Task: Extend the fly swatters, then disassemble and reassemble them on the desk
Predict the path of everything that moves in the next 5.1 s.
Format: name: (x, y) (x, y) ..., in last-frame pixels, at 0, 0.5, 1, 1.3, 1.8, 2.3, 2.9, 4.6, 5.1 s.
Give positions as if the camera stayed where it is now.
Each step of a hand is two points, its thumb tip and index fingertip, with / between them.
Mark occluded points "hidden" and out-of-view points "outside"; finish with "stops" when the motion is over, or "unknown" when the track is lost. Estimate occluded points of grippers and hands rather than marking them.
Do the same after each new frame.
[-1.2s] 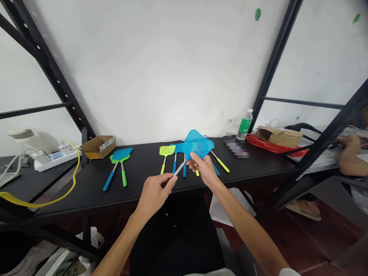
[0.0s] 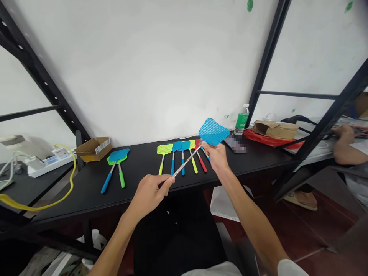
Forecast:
blue telescopic fly swatter: (190, 158) (188, 154) (193, 154) (195, 164) (190, 168) (194, 169) (197, 163) (171, 161) (169, 153)
left hand: (174, 179)/(173, 190) (163, 179)/(163, 183) (169, 180)/(169, 175) (171, 181)/(173, 179) (173, 180)/(174, 177) (173, 181)/(175, 178) (161, 180)/(164, 177) (110, 176)/(109, 175) (93, 167)/(90, 159)
right hand: (201, 142)/(202, 142) (205, 139)/(200, 139) (188, 152)/(179, 163) (182, 156)/(185, 175) (180, 163)/(185, 182) (185, 165)/(192, 183) (206, 152)/(212, 170) (214, 143)/(221, 159) (210, 140)/(215, 154)

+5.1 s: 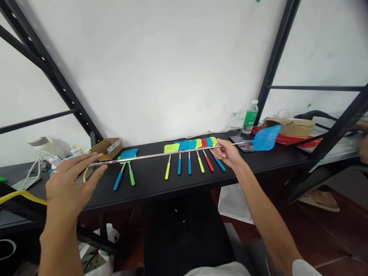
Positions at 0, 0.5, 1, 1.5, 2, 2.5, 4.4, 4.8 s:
blue telescopic fly swatter: (175, 153) (166, 153) (159, 154) (150, 156) (140, 157) (149, 154) (158, 170) (154, 168)
left hand: (106, 166)/(103, 159) (107, 156)/(119, 165) (112, 162)/(115, 165) (107, 160)/(111, 162) (100, 164)/(101, 164) (86, 164)/(88, 167) unknown
right hand: (216, 140)/(221, 154) (214, 141)/(218, 155) (211, 140)/(209, 150) (206, 143)/(204, 149) (214, 138)/(211, 140) (250, 129)/(242, 135) (268, 150)/(265, 145) (264, 146)/(261, 143)

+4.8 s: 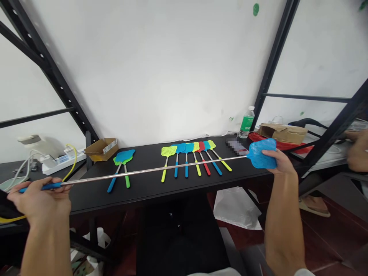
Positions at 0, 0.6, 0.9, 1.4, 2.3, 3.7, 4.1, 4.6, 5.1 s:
blue telescopic fly swatter: (151, 169) (155, 162) (155, 163) (164, 161) (171, 165) (175, 168) (174, 162) (152, 157) (157, 164)
left hand: (55, 184)/(26, 184) (89, 171)/(61, 170) (84, 173)/(56, 172) (115, 165)/(91, 167) (114, 182)/(115, 178) (150, 176)/(151, 179) (149, 171)/(155, 166) (148, 169)/(152, 164) (155, 176)/(156, 169)
right hand: (260, 151)/(257, 147) (241, 149)/(239, 145) (245, 149)/(242, 145) (228, 150)/(223, 144) (237, 148)/(234, 145) (207, 157)/(203, 156) (208, 152)/(203, 152) (212, 145)/(206, 143) (210, 147)/(204, 146)

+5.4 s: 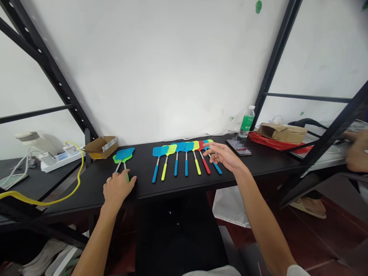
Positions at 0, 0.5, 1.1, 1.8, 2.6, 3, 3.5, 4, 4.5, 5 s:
green telescopic fly swatter: (125, 166) (134, 161) (171, 148) (186, 162) (185, 165) (186, 165) (197, 155) (194, 154) (195, 153) (199, 150)
blue telescopic fly swatter: (118, 166) (126, 163) (127, 166) stops
left hand: (135, 175)/(129, 169) (132, 172)/(135, 167) (151, 164)/(157, 157) (176, 176)/(177, 171) (177, 177)/(175, 175) (179, 176)/(180, 187) (168, 177)/(169, 177) (162, 173)/(161, 172) (154, 174)/(155, 172) (157, 172)/(156, 169)
right hand: (210, 146)/(203, 146) (207, 147)/(201, 148) (201, 149)/(193, 153) (188, 156)/(184, 161) (187, 157)/(184, 162) (190, 156)/(188, 161) (212, 140)/(210, 145) (200, 145)/(193, 154) (226, 133)/(219, 142) (215, 137)/(206, 144)

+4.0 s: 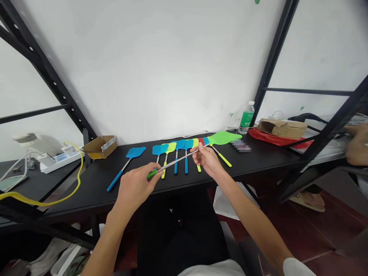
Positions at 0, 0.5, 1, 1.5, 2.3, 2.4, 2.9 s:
green telescopic fly swatter: (193, 153) (195, 151) (199, 148) (201, 150) (192, 151) (189, 150) (171, 149)
left hand: (161, 173)/(160, 171) (153, 173)/(154, 172) (157, 171)/(156, 168) (167, 175)/(167, 176) (128, 172)/(128, 171) (123, 172)/(122, 170) (132, 164)/(133, 167)
right hand: (200, 143)/(192, 152) (226, 130)/(219, 139) (215, 134)/(206, 142) (209, 138)/(201, 148) (234, 130)/(229, 139) (229, 131)/(225, 140) (219, 137)/(215, 138)

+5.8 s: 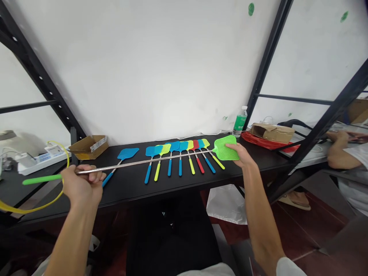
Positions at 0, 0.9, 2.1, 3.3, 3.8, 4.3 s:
green telescopic fly swatter: (141, 162) (150, 161) (170, 158) (175, 167) (175, 169) (178, 171)
left hand: (79, 165)/(84, 172) (59, 170)/(56, 178) (112, 160)/(115, 165) (135, 178)/(134, 185) (140, 181)/(139, 186) (157, 179)/(156, 185)
right hand: (226, 145)/(227, 144) (232, 144)/(231, 142) (221, 145)/(219, 144) (214, 158)/(209, 156) (209, 160)/(202, 156) (200, 163)/(193, 161)

